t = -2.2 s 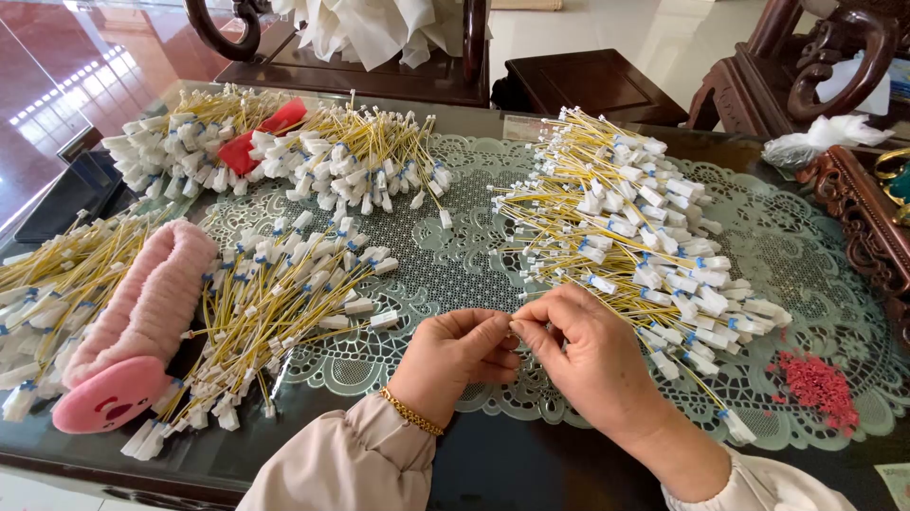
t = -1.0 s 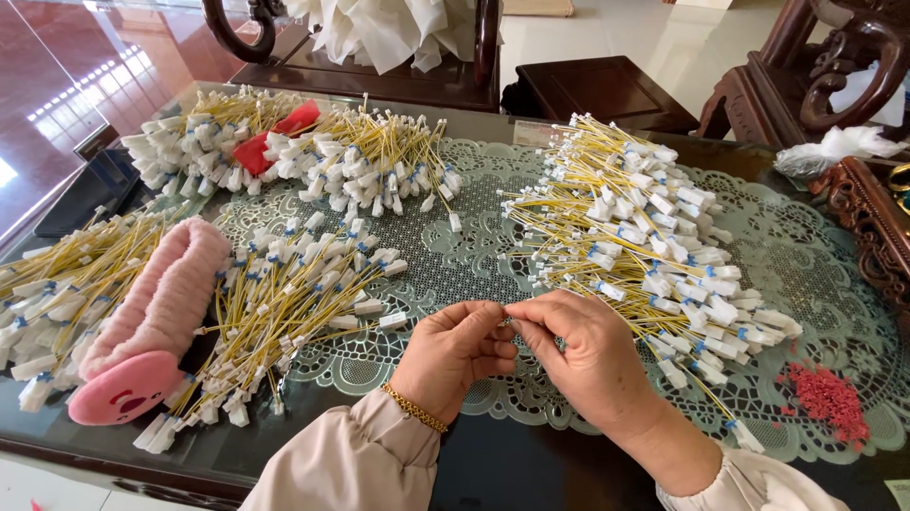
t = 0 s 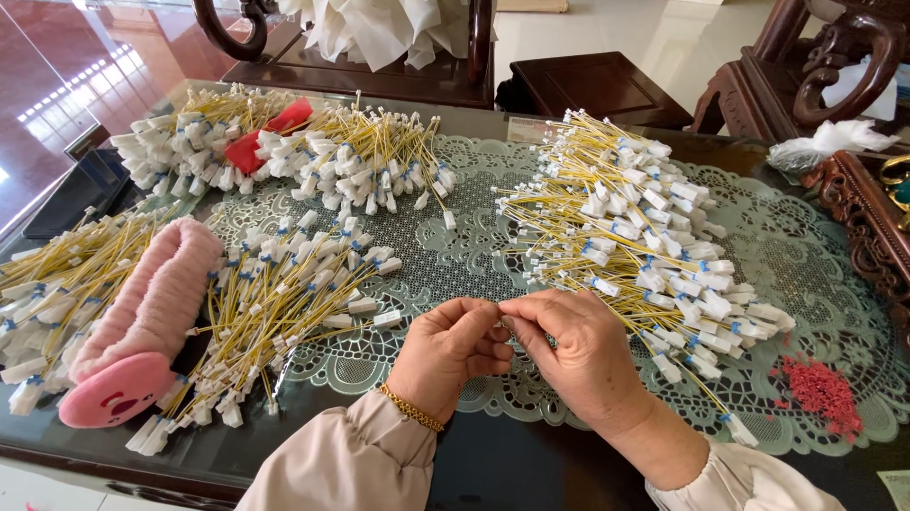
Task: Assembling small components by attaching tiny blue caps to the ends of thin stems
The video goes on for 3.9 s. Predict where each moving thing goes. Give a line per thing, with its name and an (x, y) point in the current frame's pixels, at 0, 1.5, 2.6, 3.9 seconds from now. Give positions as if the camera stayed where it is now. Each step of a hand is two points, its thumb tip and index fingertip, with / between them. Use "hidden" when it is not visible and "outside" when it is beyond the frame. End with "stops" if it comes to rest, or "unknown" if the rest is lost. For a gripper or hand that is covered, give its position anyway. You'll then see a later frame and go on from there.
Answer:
yellow wire stem with white connectors: (503, 315) (518, 319) (537, 331) (534, 333)
left hand: (493, 307)/(498, 321) (498, 314)/(503, 316) (500, 328)/(495, 307) (506, 335)/(501, 316)
right hand: (509, 319)/(504, 307) (521, 323)/(516, 316) (521, 335)/(513, 331) (520, 343)/(516, 334)

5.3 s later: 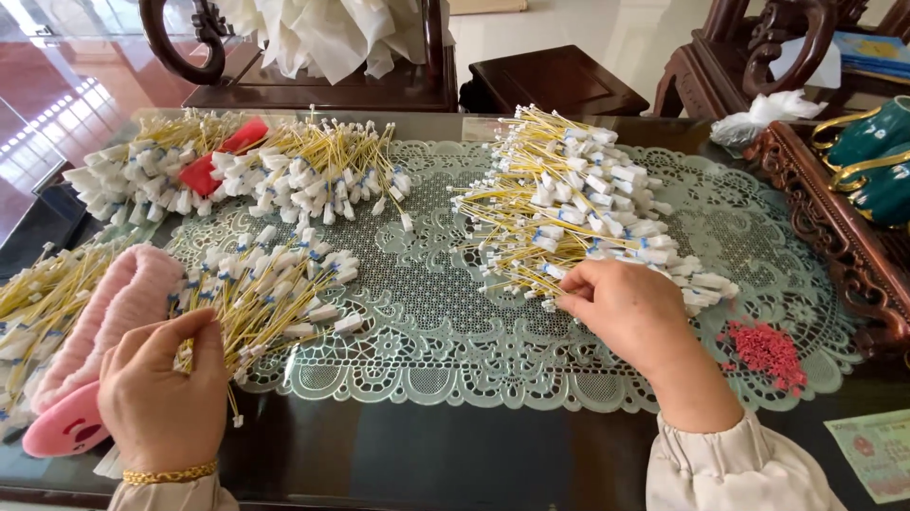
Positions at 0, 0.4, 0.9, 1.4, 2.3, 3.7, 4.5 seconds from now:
yellow wire stem with white connectors: hidden hidden (533, 291) (493, 308) (520, 307) (468, 309) (473, 308)
left hand: (210, 321)/(204, 309) (421, 296)/(433, 281) (473, 293)/(471, 269) (462, 317)/(469, 315) (452, 312)/(457, 315) (457, 308)/(450, 297) (461, 308)/(454, 297)
right hand: (559, 302)/(567, 301) (555, 293)/(560, 291) (528, 290)/(527, 292) (509, 299)/(521, 301) (718, 373)/(723, 382) (469, 308)/(458, 305) (471, 311)/(463, 304)

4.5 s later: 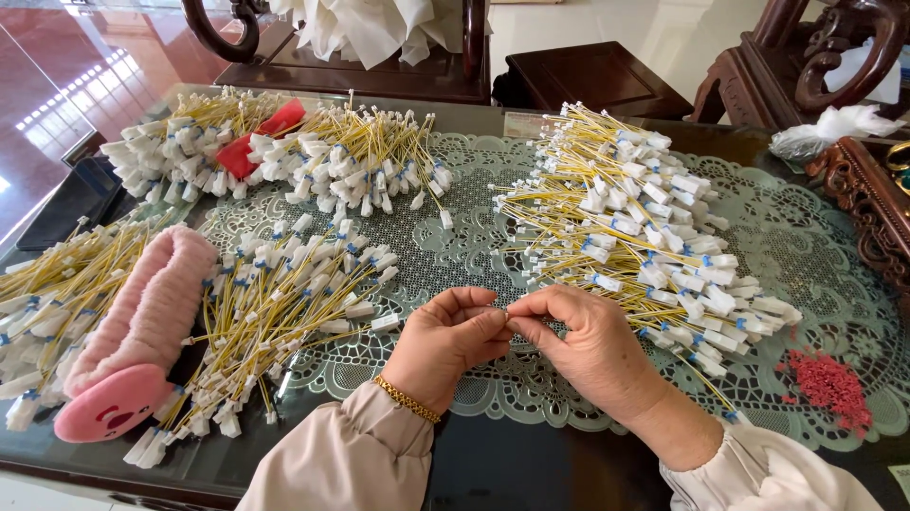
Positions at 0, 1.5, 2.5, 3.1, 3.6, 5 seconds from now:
yellow wire stem with white connectors: (518, 315) (523, 319) (531, 322) (533, 324) (302, 298) hidden
left hand: (504, 314)/(495, 301) (507, 315)/(496, 299) (505, 324)/(497, 301) (507, 331)/(501, 300) (239, 327)/(236, 308) (473, 332)/(476, 327)
right hand: (518, 319)/(510, 311) (521, 320)/(513, 312) (521, 331)/(515, 326) (517, 324)/(505, 317) (593, 313)/(598, 312) (720, 309)/(709, 294)

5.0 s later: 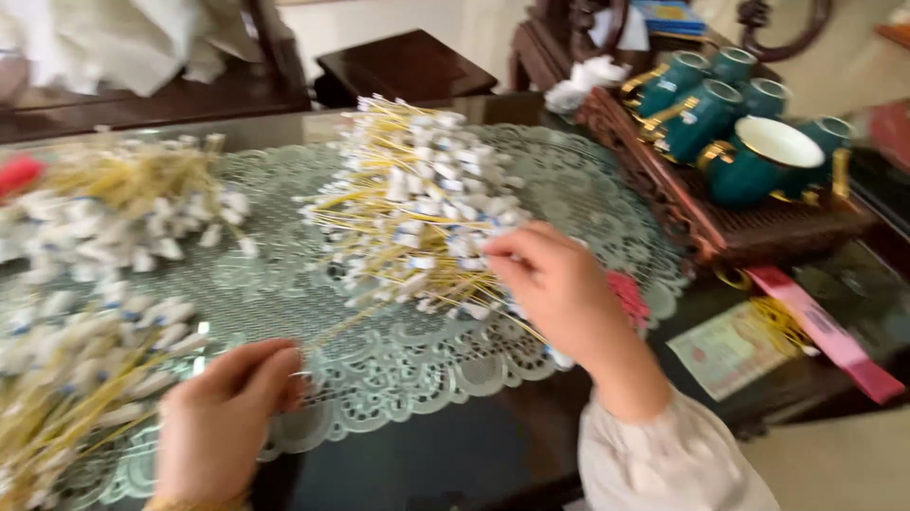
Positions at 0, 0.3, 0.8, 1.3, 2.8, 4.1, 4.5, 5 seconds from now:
yellow wire stem with white connectors: (351, 321) (349, 327) (357, 323) (359, 323) (308, 359) (300, 350) (304, 350) (311, 349)
left hand: (292, 358)/(298, 350) (274, 367)/(280, 354) (283, 367)/(295, 354) (287, 373)/(297, 358) (299, 364)/(313, 360) (282, 363)/(295, 354) unknown
right hand: (495, 262)/(486, 252) (634, 342)/(623, 328) (614, 331)/(601, 324) (609, 333)/(605, 327) (309, 350)/(306, 359) (311, 355)/(310, 355) (300, 348)/(301, 357) (309, 345)/(311, 345)

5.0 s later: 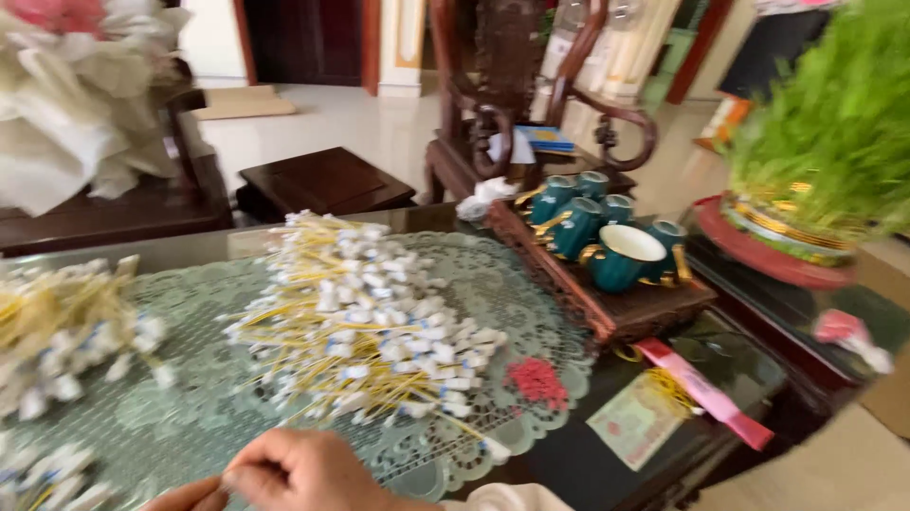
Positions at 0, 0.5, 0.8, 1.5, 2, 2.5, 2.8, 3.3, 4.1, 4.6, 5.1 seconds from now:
yellow wire stem with white connectors: (236, 478) (243, 476) (239, 483) (233, 495) (242, 486) (243, 486) (239, 491) (241, 498) (272, 484) outside outside
left hand: outside/(228, 485) (243, 487)/(249, 488) (238, 490)/(251, 493) (230, 494)/(242, 492) (227, 490)/(247, 479) (238, 492)/(230, 469) (231, 495)/(225, 471) (232, 499)/(221, 481) (236, 504)/(234, 462) outside outside
right hand: (234, 474)/(237, 473) (247, 485)/(245, 480) (245, 492)/(241, 482) (235, 507)/(224, 495) (241, 490)/(240, 480) (241, 497)/(237, 490) (234, 504)/(233, 495) (240, 510)/(233, 499) (248, 502)/(238, 508) (359, 363)/(351, 353) (373, 402)/(386, 401)

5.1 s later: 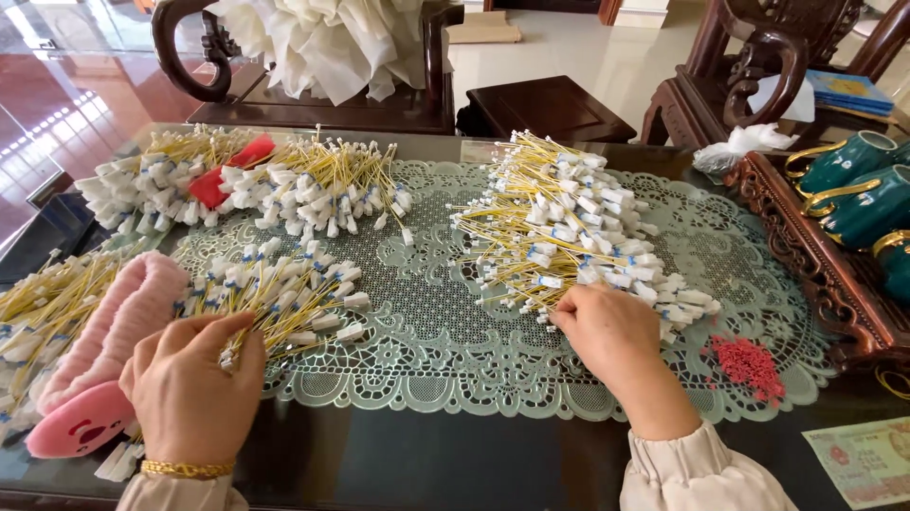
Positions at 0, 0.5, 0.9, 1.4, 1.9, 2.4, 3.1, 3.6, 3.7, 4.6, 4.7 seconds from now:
yellow wire stem with white connectors: hidden (536, 301) (530, 318) (506, 325) (506, 341) (507, 341) (485, 343) (466, 341) stops
left hand: (259, 333)/(252, 316) (473, 330)/(476, 302) (467, 325)/(470, 304) (449, 327)/(453, 316) (434, 332)/(436, 335) (436, 333)/(441, 336) (452, 338)/(451, 340) stops
right hand: (553, 315)/(563, 320) (553, 320)/(547, 319) (556, 330)/(547, 332) (535, 325)/(530, 332) (709, 393)/(707, 374) (716, 386)/(722, 397) (513, 347)/(508, 339) (478, 338)/(471, 324) (479, 337)/(474, 328) stops

